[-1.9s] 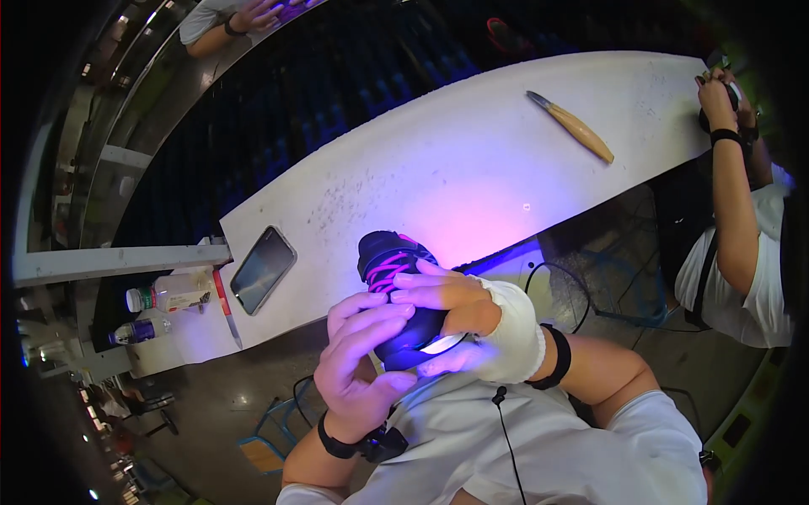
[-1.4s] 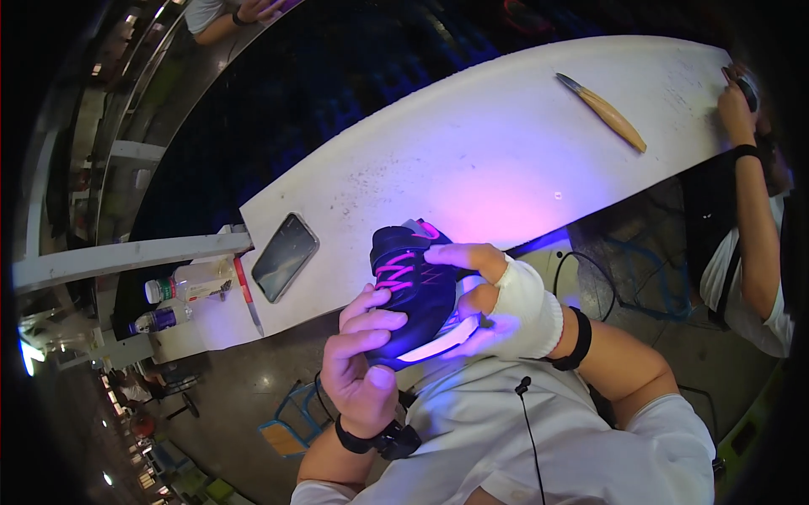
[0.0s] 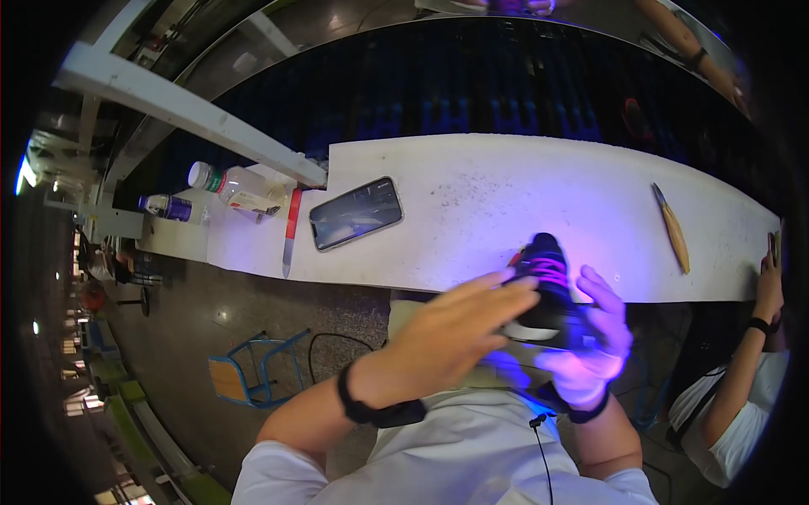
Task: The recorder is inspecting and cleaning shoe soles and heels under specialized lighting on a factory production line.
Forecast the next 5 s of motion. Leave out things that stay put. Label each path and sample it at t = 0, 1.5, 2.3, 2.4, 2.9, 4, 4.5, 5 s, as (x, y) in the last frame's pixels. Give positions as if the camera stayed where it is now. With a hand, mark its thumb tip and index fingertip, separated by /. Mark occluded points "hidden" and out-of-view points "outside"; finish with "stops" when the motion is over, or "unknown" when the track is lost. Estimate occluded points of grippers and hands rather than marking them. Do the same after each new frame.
black shoe with pink laces: (541, 290) (577, 278) (520, 234) (525, 227) (617, 289) hidden hidden hidden
left hand: (499, 348)/(532, 296) (534, 310)/(551, 224) (538, 272)/(507, 223) (539, 264)/(512, 214) (587, 336)/(581, 261) (488, 360)/(473, 285) (498, 300)/(496, 246) (482, 307)/(478, 262)
right hand: (521, 365)/(575, 308) (642, 267)/(604, 262) (558, 173)/(546, 179) (537, 181)/(529, 182) (684, 254)/(605, 217) unknown

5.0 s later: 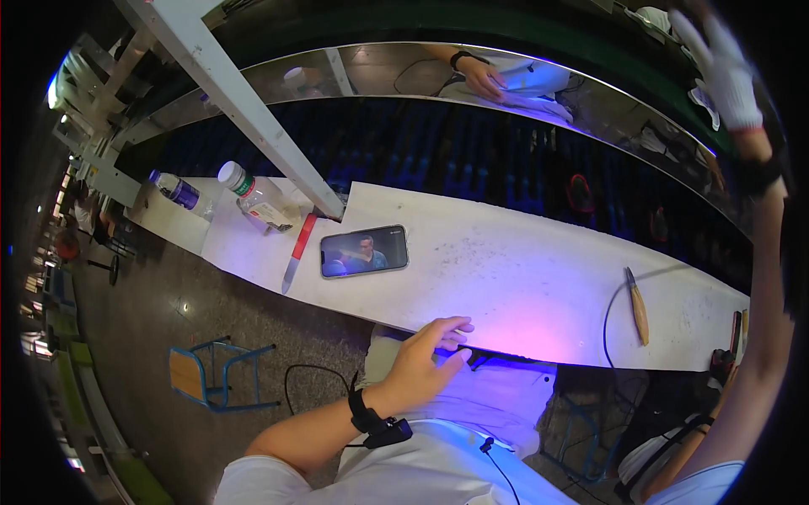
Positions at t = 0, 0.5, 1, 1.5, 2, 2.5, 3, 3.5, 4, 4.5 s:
black shoe with pink laces: (579, 192) (564, 191) (564, 205) (509, 291) (542, 298) (526, 333) (507, 353) (489, 347) (450, 344) (434, 345)
white and black shoe sole: hidden (686, 101) (694, 93) (693, 134) (590, 359) (533, 378) (512, 399) (496, 393) (440, 386) (430, 378)
left hand: (466, 355)/(469, 316) (576, 191)/(541, 161) (573, 195)/(564, 182) (484, 323)/(492, 279) (542, 319)/(537, 290) (505, 372)/(504, 364) (497, 414)/(477, 390) (478, 387)/(485, 370) (446, 411)/(446, 370) (430, 389)/(419, 313)
right hand: (695, 39)/(671, 0) (688, 99)/(691, 101) (690, 97)/(699, 101) (715, 203)/(720, 178) (628, 370)/(626, 348) (545, 389)/(555, 374) (506, 409)/(536, 396) (480, 399)/(510, 383) (471, 380)/(482, 365) (460, 365)/(464, 356)

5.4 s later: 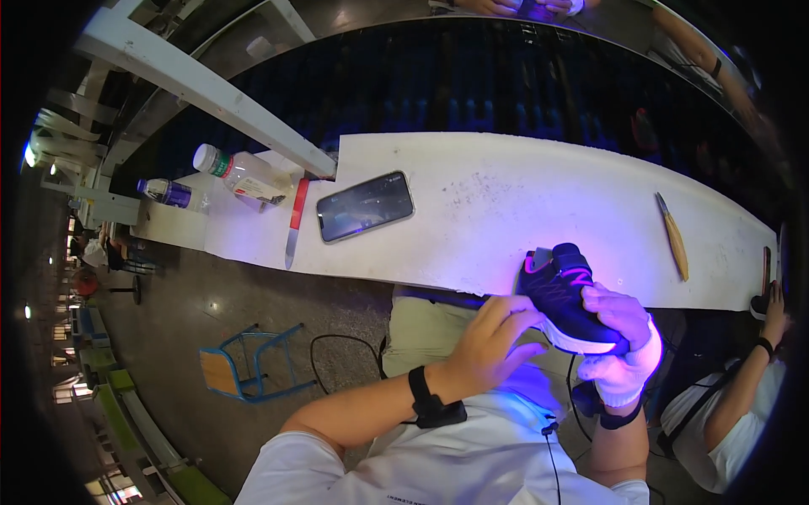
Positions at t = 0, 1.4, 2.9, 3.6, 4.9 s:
black shoe with pink laces: (566, 297) (585, 268) (620, 319) (504, 276) hidden
white and black shoe sole: (571, 342) (585, 296) (638, 316) (525, 310) hidden
left hand: (537, 350)/(543, 311) (541, 307)/(562, 249) (591, 350)/(595, 297) (494, 313)/(488, 275) (467, 335)/(458, 289)
right hand: (562, 384)/(599, 313) (640, 287)/(622, 280) (685, 302)/(620, 264) (526, 326)/(544, 268) unknown

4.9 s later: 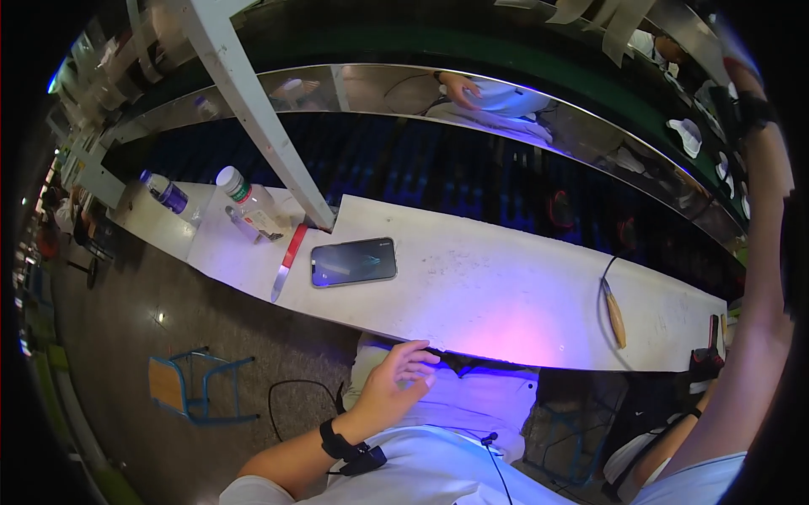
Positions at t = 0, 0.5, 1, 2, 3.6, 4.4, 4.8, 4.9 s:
black shoe with pink laces: (560, 208) (560, 208) (560, 208) (531, 235) (509, 338) (497, 352) (487, 359) (482, 359)
white and black shoe sole: hidden hidden hidden (672, 119) (515, 374) (494, 396) stops
left hand: (430, 382)/(426, 344) (397, 380)/(390, 353) (410, 371)/(407, 345) (533, 224)/(536, 230) (493, 367)/(491, 361) (481, 408)/(459, 387) (482, 413)/(486, 366) (481, 414)/(486, 374)

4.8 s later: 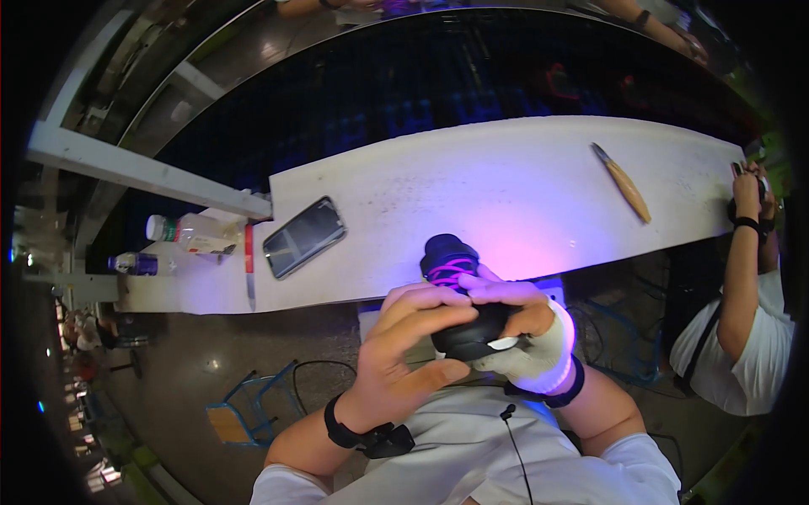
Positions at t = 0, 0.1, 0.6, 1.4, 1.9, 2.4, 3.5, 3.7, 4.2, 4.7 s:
black shoe with pink laces: (460, 297) (450, 296) (423, 294) (397, 300) (435, 279) (470, 291) (543, 253) (449, 256) (421, 257) (514, 213)
white and black shoe sole: (490, 347) (484, 349) (428, 346) (402, 342) (462, 326) (511, 329) (534, 290) (515, 255) (493, 219) (497, 181)
left hand: (472, 370)/(458, 308) (471, 370)/(465, 316) (383, 341)/(391, 325) (400, 355)/(360, 280) (433, 352)/(430, 274) (491, 336)/(475, 307) (509, 303)/(509, 263) (476, 296)/(469, 210) (457, 283)/(425, 228) (503, 263)/(451, 209)
right hand: (468, 364)/(499, 340) (461, 365)/(493, 340) (448, 341)/(460, 316) (428, 319)/(432, 303) (461, 335)/(491, 282) (486, 370)/(508, 303) (564, 293)/(560, 260) (568, 236)/(536, 217) (499, 167)/(473, 175) (495, 189)/(481, 185)

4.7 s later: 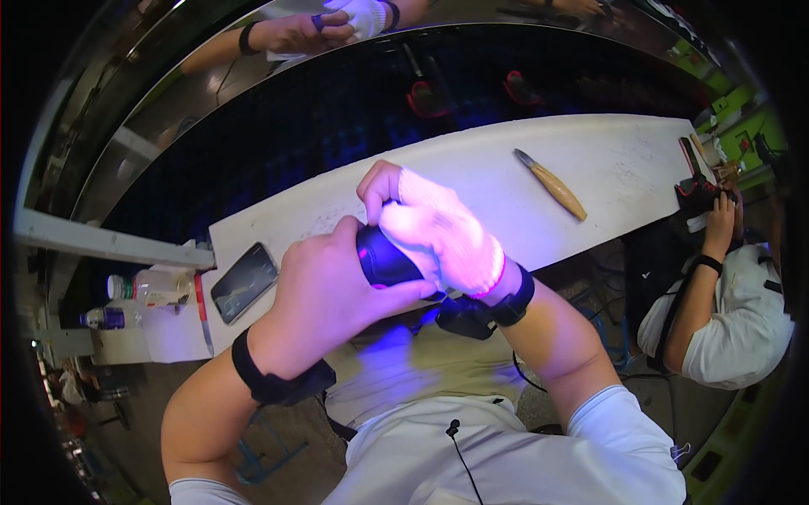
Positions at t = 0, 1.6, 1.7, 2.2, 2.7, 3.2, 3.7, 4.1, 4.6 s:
black shoe with pink laces: (426, 97) (426, 97) (426, 97) (393, 105) (379, 151) (361, 249) (359, 292) (364, 311) (362, 337)
white and black shoe sole: hidden hidden hidden outside outside (492, 23) (500, 274) (418, 333) (411, 364)
left hand: (418, 292)/(362, 246) (387, 382)/(353, 332) (375, 375)/(347, 332) (412, 116)/(366, 114) (380, 138)/(391, 137) (387, 262)/(366, 233) (410, 292)/(386, 258) (394, 339)/(385, 325) (410, 378)/(376, 364)

